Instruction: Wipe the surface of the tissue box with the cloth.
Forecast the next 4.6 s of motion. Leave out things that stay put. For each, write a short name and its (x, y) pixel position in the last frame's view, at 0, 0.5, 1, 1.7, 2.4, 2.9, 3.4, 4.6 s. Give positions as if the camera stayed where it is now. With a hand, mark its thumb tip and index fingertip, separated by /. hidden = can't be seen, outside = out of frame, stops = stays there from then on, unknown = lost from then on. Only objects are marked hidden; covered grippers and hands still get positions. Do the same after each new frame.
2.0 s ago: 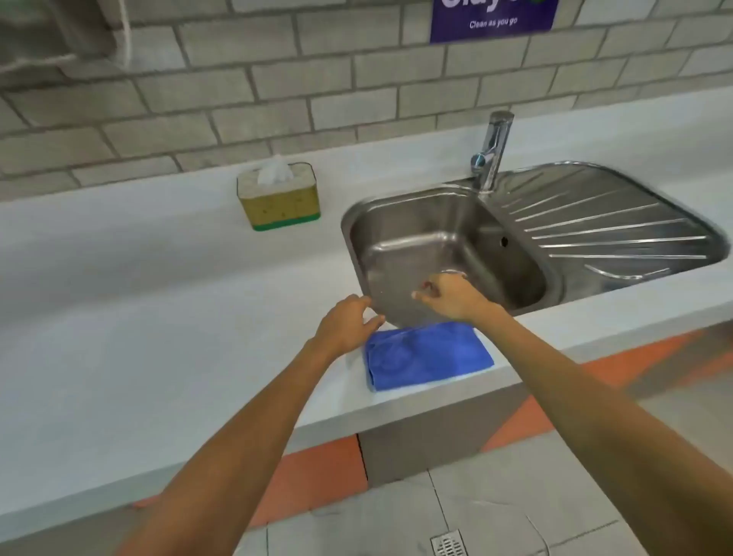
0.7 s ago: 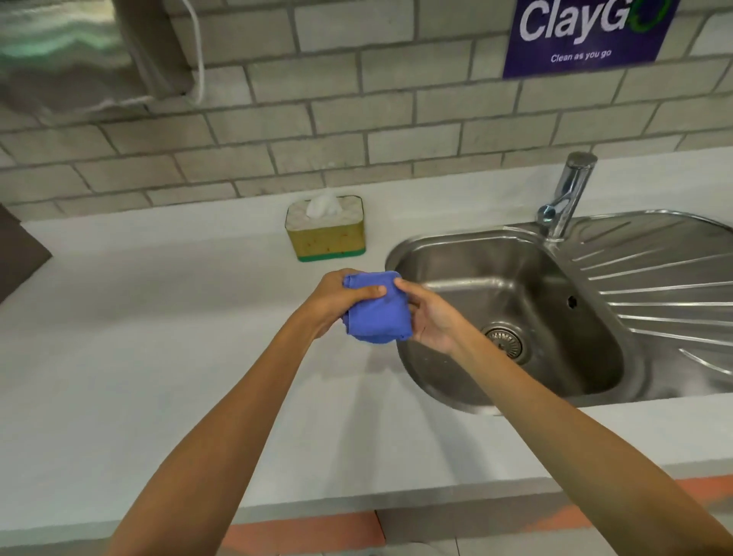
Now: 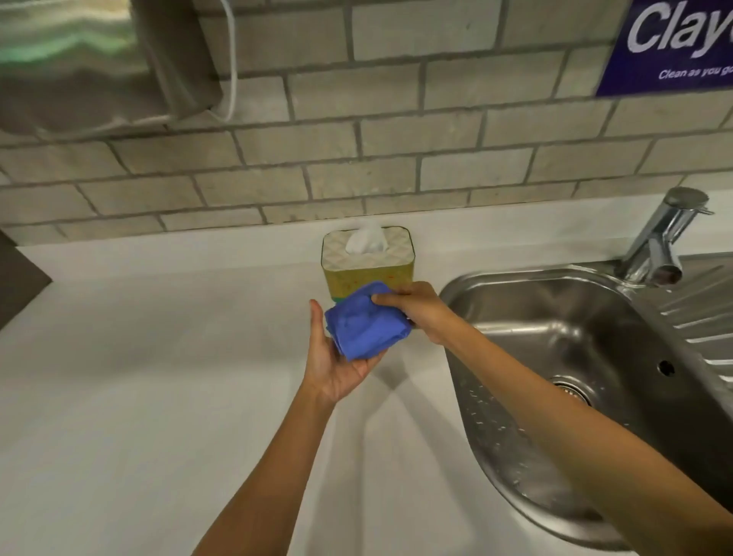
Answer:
blue cloth: (368, 321) (292, 289) (313, 267) (311, 305) (308, 295) (331, 293) (341, 298) (360, 306)
yellow-green tissue box: (368, 263) (368, 263) (368, 262) (381, 319) (378, 320) (383, 309) (381, 312) (373, 313)
left hand: (328, 298)/(377, 302) (292, 281)/(291, 278) (328, 264)/(318, 263) (325, 295)/(320, 301) (327, 285)/(315, 303) (343, 299)/(327, 284) (376, 293)/(331, 273) (384, 310)/(363, 287)
right hand: (372, 297)/(374, 301) (422, 254)/(424, 258) (401, 262)/(399, 256) (419, 294)/(427, 304) (415, 283)/(425, 275) (403, 279)/(405, 281) (402, 282)/(407, 273) (403, 285)/(417, 273)

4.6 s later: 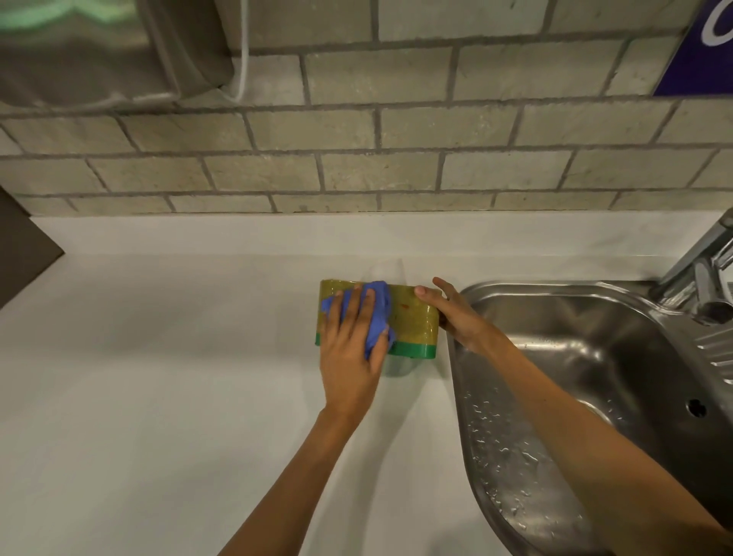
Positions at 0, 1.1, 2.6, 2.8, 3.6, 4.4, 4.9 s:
blue cloth: (362, 315) (392, 315) (323, 291) (320, 299) (320, 359) (316, 363) (309, 334)
yellow-green tissue box: (378, 319) (372, 313) (375, 314) (371, 317) (354, 328) (346, 328) (375, 322)
left hand: (387, 323)/(367, 293) (422, 329)/(403, 291) (323, 285)/(306, 277) (326, 298)/(296, 290) (340, 335)/(316, 329) (349, 332)/(316, 351) (333, 322)/(313, 319)
right hand: (412, 293)/(429, 279) (410, 285)/(432, 274) (406, 294)/(436, 279) (400, 296)/(435, 273) (390, 322)/(411, 286) (363, 379)/(391, 324) (432, 315)/(445, 295)

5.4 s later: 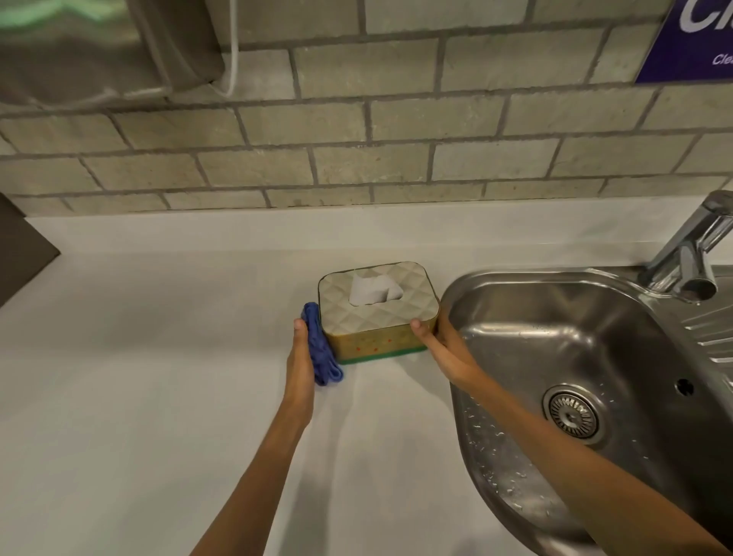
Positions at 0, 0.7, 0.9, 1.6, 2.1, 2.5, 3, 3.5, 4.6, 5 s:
blue cloth: (321, 346) (331, 302) (326, 302) (343, 287) (336, 294) (378, 309) (371, 312) (367, 312) (368, 287) (323, 299)
yellow-green tissue box: (378, 312) (392, 318) (388, 316) (392, 308) (390, 310) (384, 309) (384, 311) (384, 308) (381, 305) (378, 308)
left hand: (305, 314)/(316, 313) (333, 288)/(332, 290) (328, 284)/(328, 295) (356, 294)/(331, 264) (352, 307)/(331, 273) (399, 331)/(389, 295) (393, 314)/(379, 293) (394, 323)/(375, 297) (395, 297)/(377, 269) (319, 293)/(296, 292)
right hand: (411, 316)/(417, 295) (430, 288)/(440, 294) (433, 285)/(433, 297) (423, 285)/(417, 292) (422, 291)/(417, 296) (426, 288)/(415, 297) (425, 291)/(417, 302) (423, 288)/(417, 299) (416, 295)/(418, 294) (391, 313)/(426, 276)

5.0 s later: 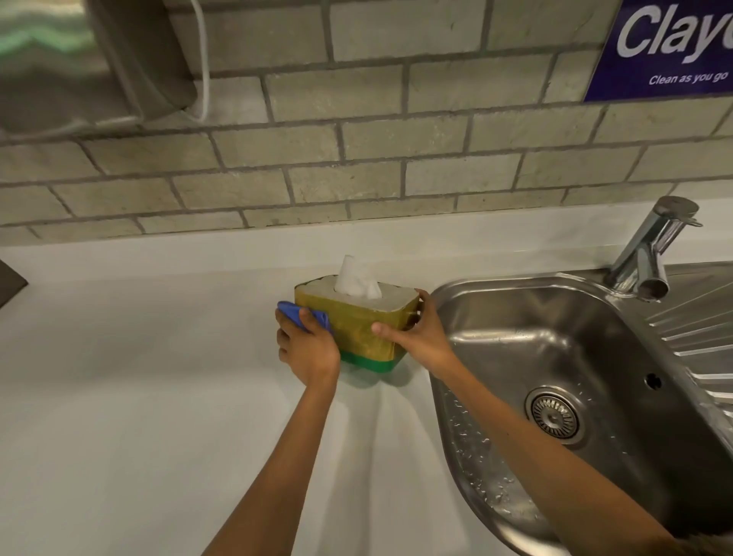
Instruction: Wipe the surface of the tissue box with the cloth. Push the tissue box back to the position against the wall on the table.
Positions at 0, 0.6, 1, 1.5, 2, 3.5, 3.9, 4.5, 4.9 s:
blue cloth: (304, 316) (336, 351) (327, 358) (321, 343) (349, 408) outside outside stops
left hand: (299, 311)/(277, 310) (372, 338)/(331, 323) (327, 339)/(313, 337) (337, 332)/(319, 333) (316, 381)/(361, 386) outside/(463, 541) (480, 498)/(454, 481) (331, 349)/(323, 349) (319, 319)/(314, 323)
right hand: (370, 326)/(404, 288) (401, 323)/(413, 310) (388, 345)/(400, 322) (353, 371)/(365, 343) (344, 459)/(343, 403) outside (588, 515)/(587, 489) (431, 329)/(428, 337) (413, 285)/(428, 282)

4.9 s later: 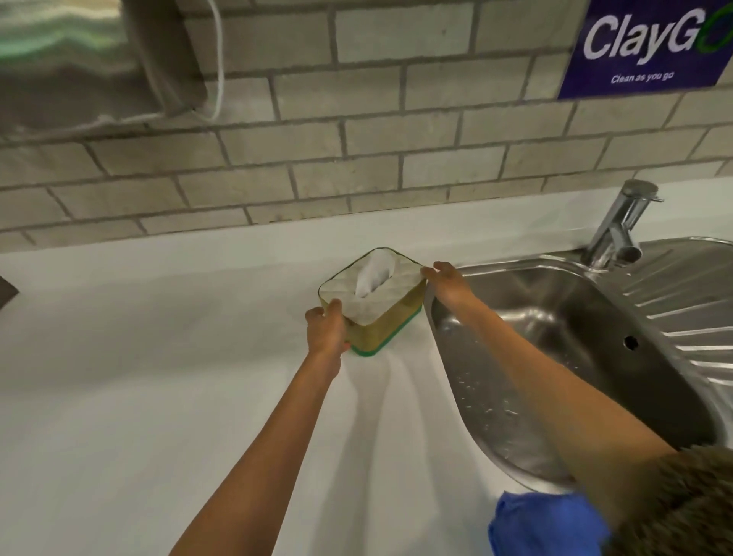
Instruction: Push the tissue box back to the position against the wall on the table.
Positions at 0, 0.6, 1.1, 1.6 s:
yellow-green tissue box: (373, 300) (366, 282) (357, 259) (356, 257)
left hand: (337, 301)/(329, 308) (322, 260)/(319, 274) (312, 227)/(314, 246) (313, 226)/(314, 244)
right hand: (421, 265)/(431, 264) (414, 265)/(407, 273) (398, 248)/(391, 251) (397, 246)/(391, 252)

